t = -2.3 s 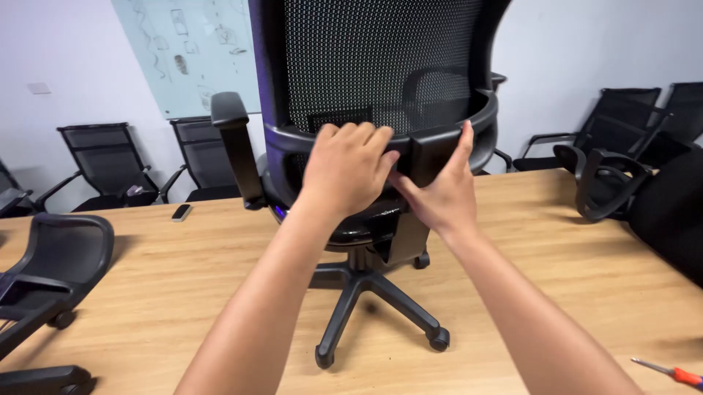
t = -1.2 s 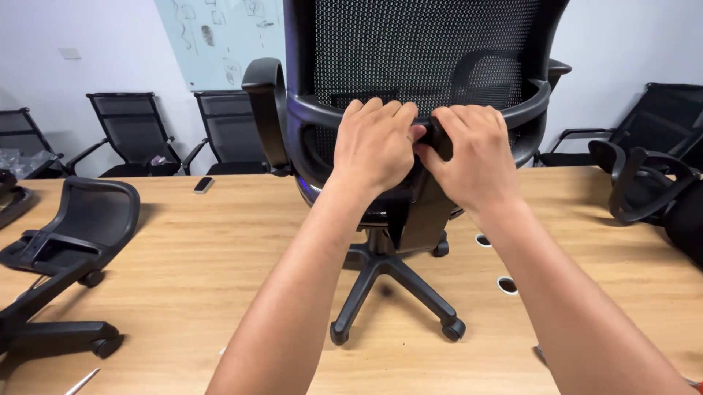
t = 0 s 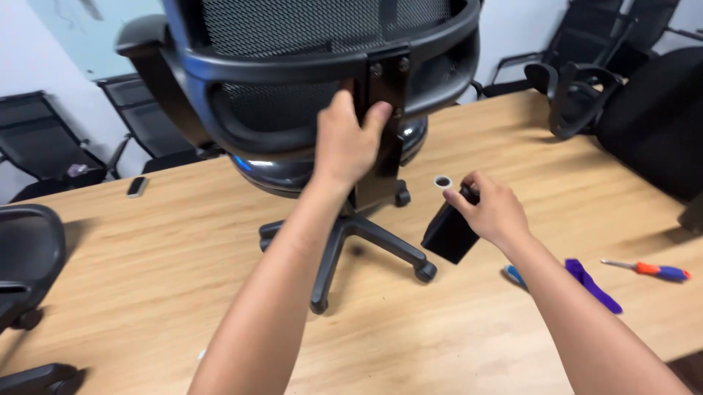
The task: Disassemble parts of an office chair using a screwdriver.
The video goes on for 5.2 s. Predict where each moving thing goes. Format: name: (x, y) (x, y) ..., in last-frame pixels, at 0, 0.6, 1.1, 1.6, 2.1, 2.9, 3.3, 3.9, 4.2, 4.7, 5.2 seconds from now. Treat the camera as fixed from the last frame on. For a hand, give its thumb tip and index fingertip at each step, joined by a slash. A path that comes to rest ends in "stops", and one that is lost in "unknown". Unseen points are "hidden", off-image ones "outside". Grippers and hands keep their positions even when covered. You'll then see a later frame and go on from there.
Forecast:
black plastic bracket cover: (451, 230) (489, 300) (504, 322) (512, 335) (512, 335) hidden hidden hidden hidden hidden hidden
blue and white screwdriver: (514, 276) (514, 276) (514, 276) (559, 209) (557, 174) (684, 140) (680, 148) (649, 145) (684, 154) (552, 140) (585, 129)
small dark screw: (403, 64) (403, 64) (403, 64) (403, 64) (403, 64) (403, 64) (422, 86) (420, 85) (421, 83) (432, 83) (425, 80)
left hand: (386, 104)/(363, 103) (452, 259)/(448, 240) (481, 333)/(472, 327) (465, 306)/(457, 303) (456, 222)/(448, 194) (402, 113)/(370, 104) (390, 109)/(366, 127) (395, 107)/(376, 124) (396, 105)/(379, 119) (360, 71)/(395, 111) (431, 99)/(442, 123)
right hand: (444, 194)/(465, 186) (475, 269)/(486, 267) (485, 299)/(495, 299) (497, 278)/(499, 259) (456, 190)/(481, 162) (548, 150)/(594, 131) (549, 157)/(591, 135) (536, 154)/(557, 143) (536, 191)/(519, 173) (546, 178)/(571, 134) (546, 187)/(539, 169)

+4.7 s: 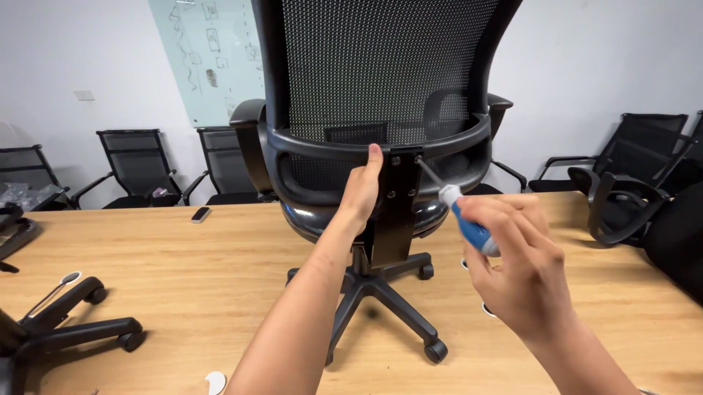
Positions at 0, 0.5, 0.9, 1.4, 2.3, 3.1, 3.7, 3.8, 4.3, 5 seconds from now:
blue and white screwdriver: (457, 204) (459, 199) (463, 200) (464, 205) (469, 206) (471, 201) (463, 207) (462, 209) (463, 204) (468, 204)
left hand: (374, 145)/(400, 176) (423, 171)/(431, 189) (430, 163)/(443, 166) (427, 155)/(435, 168) (415, 154)/(431, 166) (428, 154)/(432, 165) (409, 153)/(424, 160) (407, 156)/(424, 158) (406, 148)/(428, 159) (410, 155)/(430, 160)
right hand: (462, 229)/(469, 202) (475, 239)/(464, 225) (474, 227)/(490, 198) (470, 228)/(489, 209) (479, 226)/(502, 204) (476, 233)/(496, 206) (481, 243)/(477, 228) (475, 248)/(469, 235) (472, 233)/(482, 212) (466, 239)/(486, 207)

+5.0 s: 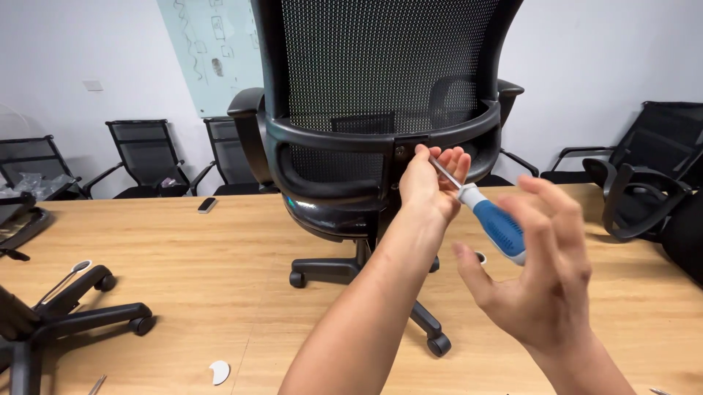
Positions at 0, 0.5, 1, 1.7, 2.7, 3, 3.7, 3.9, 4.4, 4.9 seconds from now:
blue and white screwdriver: (478, 202) (484, 199) (479, 194) (484, 196) (481, 230) (450, 228) (458, 205) (458, 202) (442, 209) (439, 211)
left hand: (417, 146)/(438, 152) (414, 146)/(433, 147) (412, 146)/(427, 150) (418, 147)/(438, 148) (403, 192)/(410, 186) (372, 184)/(373, 184) (381, 140)/(381, 168) (376, 139)/(388, 168) (381, 140)/(387, 175) (380, 138)/(388, 176)
right hand: (476, 238)/(498, 205) (491, 227)/(510, 206) (491, 217)/(506, 200) (492, 219)/(530, 192) (499, 236)/(518, 235) (462, 234)/(477, 231) (467, 214)/(496, 209) (467, 218)/(493, 213) (436, 227)/(474, 213) (460, 254)/(438, 234)

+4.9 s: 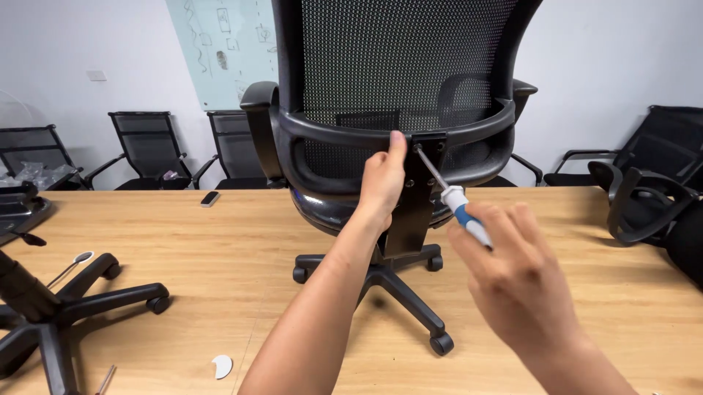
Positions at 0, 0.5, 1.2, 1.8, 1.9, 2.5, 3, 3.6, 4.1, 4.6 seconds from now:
blue and white screwdriver: (458, 204) (453, 197) (468, 197) (471, 194) (471, 197) (479, 194) (470, 191) stops
left hand: (397, 133)/(403, 170) (425, 150)/(428, 169) (423, 146)/(438, 160) (425, 145)/(426, 164) (423, 150)/(427, 165) (420, 147)/(434, 152) (419, 151)/(434, 158) (419, 146)/(436, 163) (420, 142)/(432, 161) (414, 133)/(422, 157)
right hand: (478, 246)/(456, 226) (457, 238)/(453, 218) (469, 217)/(499, 185) (478, 219)/(500, 188) (483, 233)/(488, 198) (466, 230)/(516, 185) (454, 229)/(501, 185) (479, 217)/(506, 184) (487, 212)/(511, 182) (486, 211)/(500, 175)

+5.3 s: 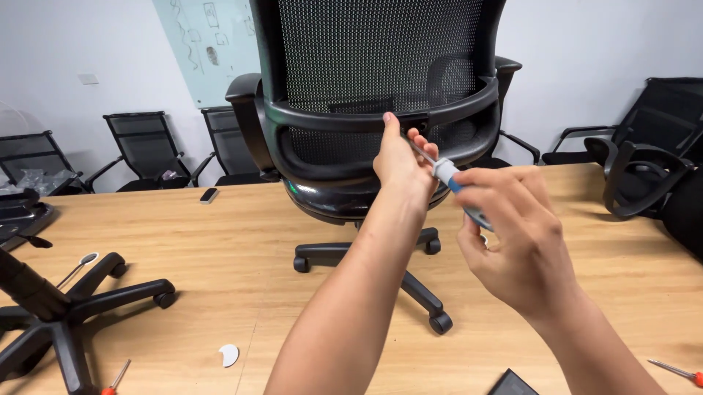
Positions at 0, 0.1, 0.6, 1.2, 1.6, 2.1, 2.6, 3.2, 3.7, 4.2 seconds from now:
blue and white screwdriver: (450, 176) (451, 176) (455, 190) (455, 201) (453, 201) (447, 209) (427, 210) (444, 204) stops
left hand: (384, 113)/(407, 130) (390, 119)/(410, 130) (386, 138)/(410, 139) (380, 183)/(386, 179) (398, 174)/(406, 178) (398, 121)/(389, 163) (406, 138)/(400, 160) (408, 159)/(429, 173) (404, 158)/(416, 173) (401, 156)/(406, 180)
right hand: (469, 211)/(466, 182) (467, 219)/(458, 208) (464, 211)/(489, 182) (465, 211)/(490, 197) (461, 212)/(486, 200) (449, 219)/(482, 209) (443, 258)/(426, 246) (455, 230)/(482, 204) (459, 226)/(475, 204) (451, 228)/(464, 199)

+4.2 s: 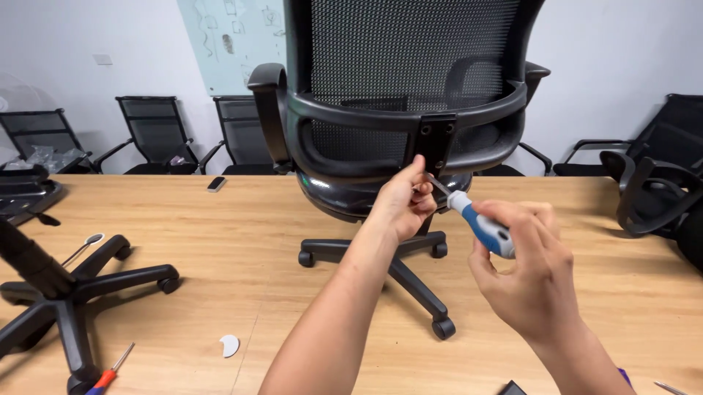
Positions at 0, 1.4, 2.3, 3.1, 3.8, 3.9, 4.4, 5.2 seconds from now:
blue and white screwdriver: (466, 207) (453, 216) (461, 219) (466, 222) (464, 219) (461, 217) (461, 216) (453, 222)
left hand: (418, 156)/(421, 180) (429, 173)/(428, 195) (437, 171)/(447, 192) (433, 179)/(442, 189) (427, 176)/(440, 188) (427, 172)/(431, 192) (404, 163)/(425, 179) (407, 162)/(424, 174)
right hand: (472, 232)/(488, 203) (467, 239)/(481, 221) (458, 238)/(483, 227) (461, 258)/(474, 229) (466, 243)/(489, 218) (469, 238)/(482, 219) (466, 236)/(482, 213) (466, 255)/(467, 234)

